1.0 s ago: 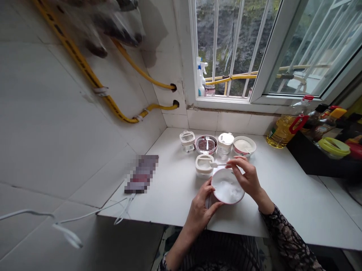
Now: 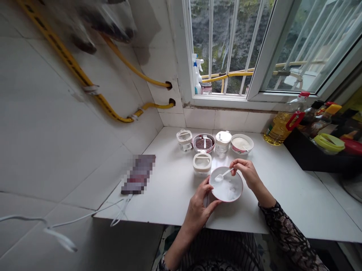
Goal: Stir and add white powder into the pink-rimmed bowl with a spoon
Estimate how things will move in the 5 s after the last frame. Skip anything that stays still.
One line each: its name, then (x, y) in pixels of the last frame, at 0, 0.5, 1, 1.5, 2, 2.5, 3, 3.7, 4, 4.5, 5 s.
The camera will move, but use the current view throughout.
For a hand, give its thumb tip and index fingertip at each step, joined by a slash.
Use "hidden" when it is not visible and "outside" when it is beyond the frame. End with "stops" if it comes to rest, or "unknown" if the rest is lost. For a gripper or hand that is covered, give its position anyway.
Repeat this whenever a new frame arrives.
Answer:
small white plastic spoon: (225, 174) (217, 160) (220, 163) (222, 180) (226, 174) (215, 159) (226, 170) (226, 178) (225, 177) (222, 181) (222, 181)
right hand: (234, 166)/(230, 168) (227, 158)/(224, 158) (232, 161)/(227, 163) (229, 172)/(226, 177) (235, 166)/(232, 168) (226, 159)/(223, 159) (234, 163)/(230, 167) (234, 168)/(231, 172) (231, 169)/(228, 174) (227, 172)/(225, 178) (228, 173)/(226, 178)

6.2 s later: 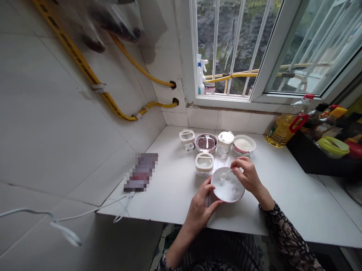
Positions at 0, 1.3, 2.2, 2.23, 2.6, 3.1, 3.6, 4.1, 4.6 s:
small white plastic spoon: (227, 172) (220, 161) (225, 176) (225, 176) (222, 178) (228, 176) (228, 174) (218, 159) (223, 163)
right hand: (234, 167)/(232, 172) (230, 160)/(228, 161) (231, 171)/(228, 176) (231, 170)/(229, 175) (228, 173)/(225, 178) (236, 169)/(233, 172) (237, 167)/(234, 169) (229, 158)/(227, 159) (236, 162)/(230, 163)

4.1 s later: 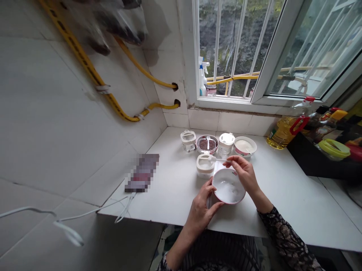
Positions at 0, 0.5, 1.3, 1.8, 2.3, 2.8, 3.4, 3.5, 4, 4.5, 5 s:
small white plastic spoon: (219, 160) (224, 164) (228, 179) (227, 180) (225, 180) (223, 181) (223, 183) (225, 181) (227, 173) (217, 159) (226, 185)
right hand: (230, 160)/(228, 160) (237, 163)/(231, 165) (236, 171)/(233, 176) (232, 171)/(231, 177) (231, 173)/(229, 179) (229, 174)/(227, 180) (229, 176)/(226, 182) (232, 175)/(228, 181) (236, 166)/(233, 168) (231, 163)/(225, 165) (231, 177)/(229, 184)

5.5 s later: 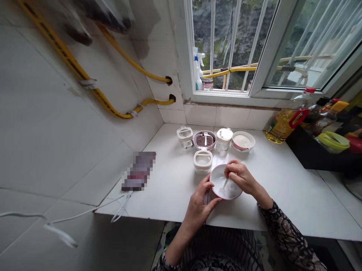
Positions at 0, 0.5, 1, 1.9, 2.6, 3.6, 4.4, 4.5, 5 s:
small white plastic spoon: (225, 183) (228, 173) (214, 158) (231, 175) (230, 174) (220, 157) (227, 178) (226, 178) (228, 173)
right hand: (230, 173)/(229, 180) (237, 164)/(234, 168) (224, 160)/(219, 160) (236, 166)/(234, 172) (236, 166)/(234, 171) (231, 156)/(228, 157) (233, 170)/(230, 176) (232, 170)/(229, 177) (237, 165)/(233, 170)

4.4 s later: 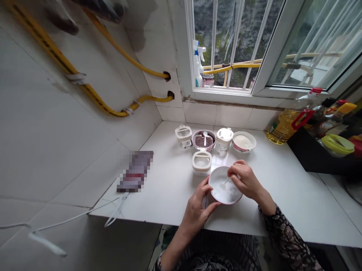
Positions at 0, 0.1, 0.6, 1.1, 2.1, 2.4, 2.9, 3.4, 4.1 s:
small white plastic spoon: (226, 181) (225, 181) (228, 177) (225, 178) (223, 180) (226, 177) (222, 182) (221, 163) (223, 166)
right hand: (233, 173)/(230, 180) (231, 174)/(228, 180) (237, 168)/(233, 173) (232, 173)/(228, 178) (231, 172)/(228, 178) (235, 169)/(232, 175) (231, 173)/(227, 179) (233, 159)/(229, 161) (234, 163)/(229, 166)

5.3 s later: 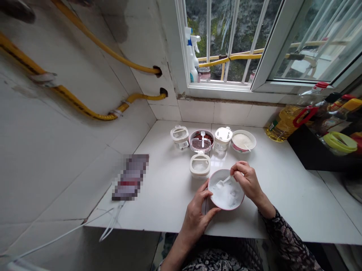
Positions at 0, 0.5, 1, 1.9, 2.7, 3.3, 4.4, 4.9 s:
small white plastic spoon: (225, 180) (228, 175) (210, 166) (224, 181) (227, 176) (210, 166) (229, 183) (228, 181)
right hand: (235, 172)/(232, 177) (237, 168)/(235, 171) (223, 168)/(215, 171) (232, 173)/(227, 178) (236, 168)/(234, 171) (223, 167)/(216, 169) (235, 173)/(232, 180) (236, 173)/(233, 176)

